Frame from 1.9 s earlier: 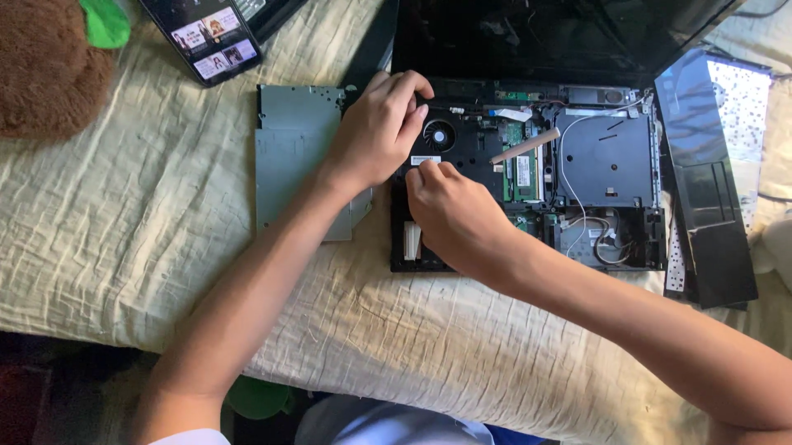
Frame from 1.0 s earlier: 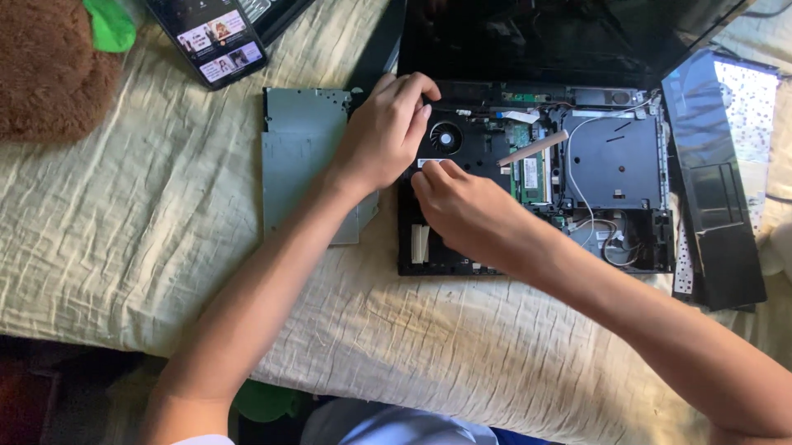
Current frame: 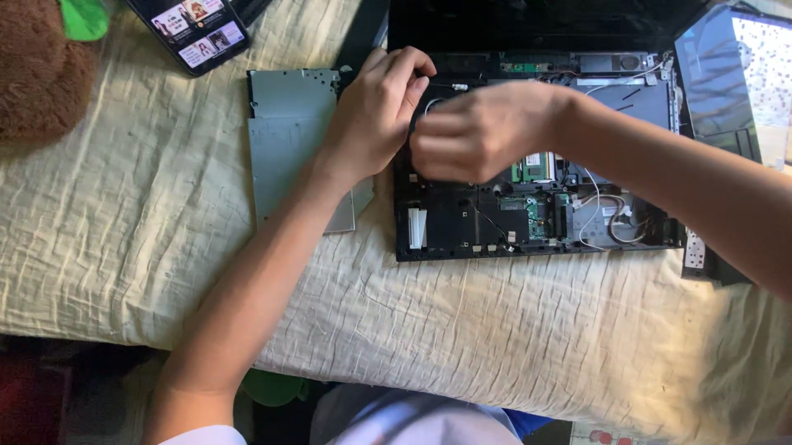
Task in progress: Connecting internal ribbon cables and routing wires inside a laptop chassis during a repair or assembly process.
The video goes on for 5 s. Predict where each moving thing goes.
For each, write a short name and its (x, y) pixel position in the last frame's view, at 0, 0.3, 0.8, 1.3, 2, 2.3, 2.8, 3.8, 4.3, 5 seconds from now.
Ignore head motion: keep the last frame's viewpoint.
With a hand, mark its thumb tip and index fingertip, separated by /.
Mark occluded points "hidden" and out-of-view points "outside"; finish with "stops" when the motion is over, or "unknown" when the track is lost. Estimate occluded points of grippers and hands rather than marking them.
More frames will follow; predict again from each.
slim silver precision screwdriver: (534, 120) (534, 120) (534, 120) (534, 120) (534, 120) (534, 120) (534, 120) (707, 119) (669, 169) (674, 157)
left hand: (423, 81)/(426, 79) (420, 78)/(425, 77) (419, 78)/(427, 75) (416, 79)/(424, 75) (413, 80)/(422, 76) (414, 80)/(423, 73) (415, 80)/(424, 72) (423, 85)/(431, 76) (468, 146)/(471, 138) (503, 218)/(519, 171)
right hand: (417, 159)/(442, 156) (431, 137)/(434, 140) (429, 177)/(439, 185) (440, 184)/(429, 176) (414, 159)/(415, 167) (504, 68)/(486, 65) (471, 47)/(468, 49) (607, 117)/(630, 114) (572, 157)/(580, 159) (587, 142)/(592, 152)

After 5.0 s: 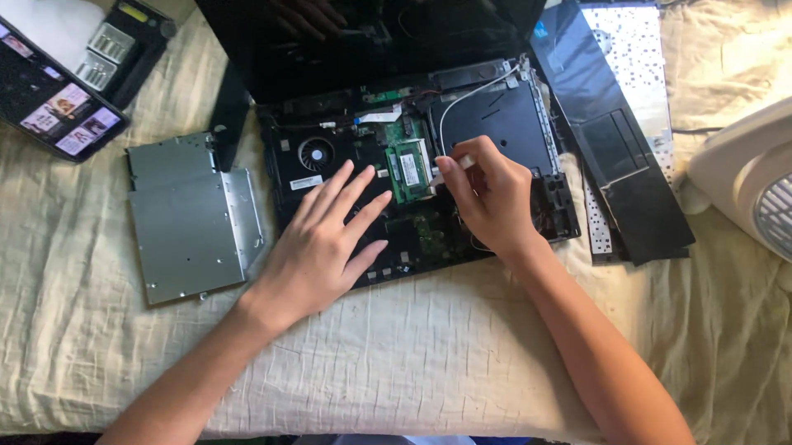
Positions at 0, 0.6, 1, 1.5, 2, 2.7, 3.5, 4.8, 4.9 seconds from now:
slim silver precision screwdriver: (453, 169) (454, 149) stops
right hand: (443, 158)/(452, 166) (433, 140)/(453, 153) stops

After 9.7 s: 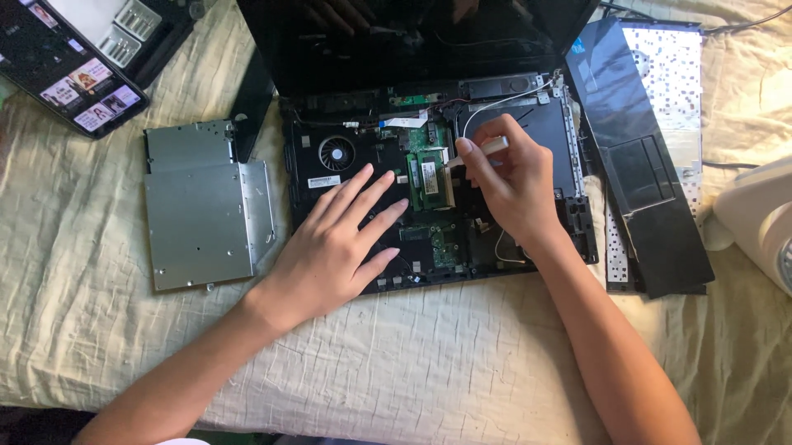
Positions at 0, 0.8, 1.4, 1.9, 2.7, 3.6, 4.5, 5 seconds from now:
right hand: (462, 143)/(475, 154) (462, 143)/(476, 155) (463, 144)/(477, 152) (457, 148)/(474, 153) (458, 146)/(482, 149) (457, 146)/(483, 148) (473, 137)/(471, 133) (479, 137)/(476, 137)

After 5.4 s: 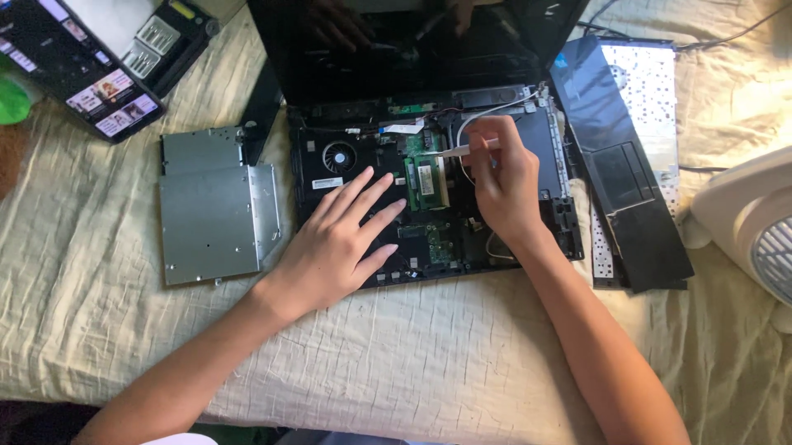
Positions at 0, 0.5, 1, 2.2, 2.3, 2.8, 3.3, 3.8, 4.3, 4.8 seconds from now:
slim silver precision screwdriver: (468, 148) (463, 153) (459, 158) (456, 163) (453, 163) (467, 163) (467, 158) (473, 140) stops
left hand: (393, 248)/(404, 202) (395, 249)/(406, 205) (397, 248)/(407, 205) (398, 244)/(403, 205) (396, 242)/(402, 204) (399, 245)/(407, 202) (454, 280)/(442, 204) (425, 179)/(427, 170) stops
right hand: (476, 136)/(473, 135) (458, 143)/(465, 139) (440, 155)/(460, 151) (443, 162)/(456, 158) (442, 159)/(454, 159) (447, 161)/(457, 154) (455, 152)/(457, 142) (460, 144)/(467, 136) (462, 134)/(467, 139) (462, 137)/(466, 140)

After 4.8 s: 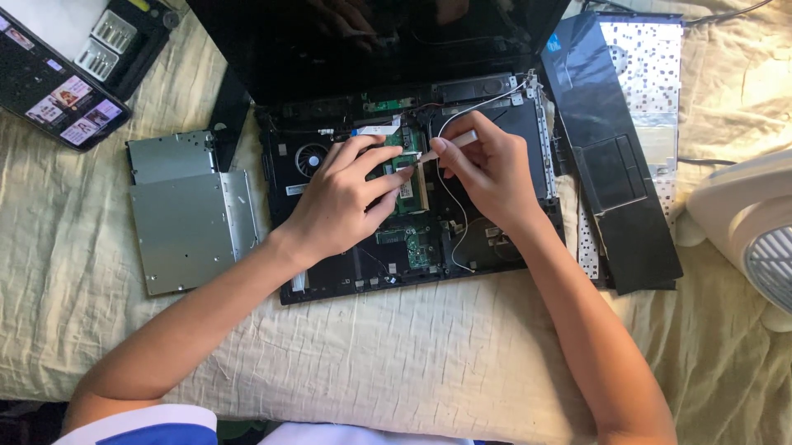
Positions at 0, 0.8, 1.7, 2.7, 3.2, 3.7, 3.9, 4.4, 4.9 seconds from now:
right hand: (437, 142)/(442, 144) (436, 138)/(442, 140) (435, 138)/(447, 143) (430, 141)/(447, 146) (427, 149)/(444, 146) (427, 144)/(447, 145) (428, 148)/(444, 149) (425, 153)/(436, 139) (434, 141)/(440, 136)

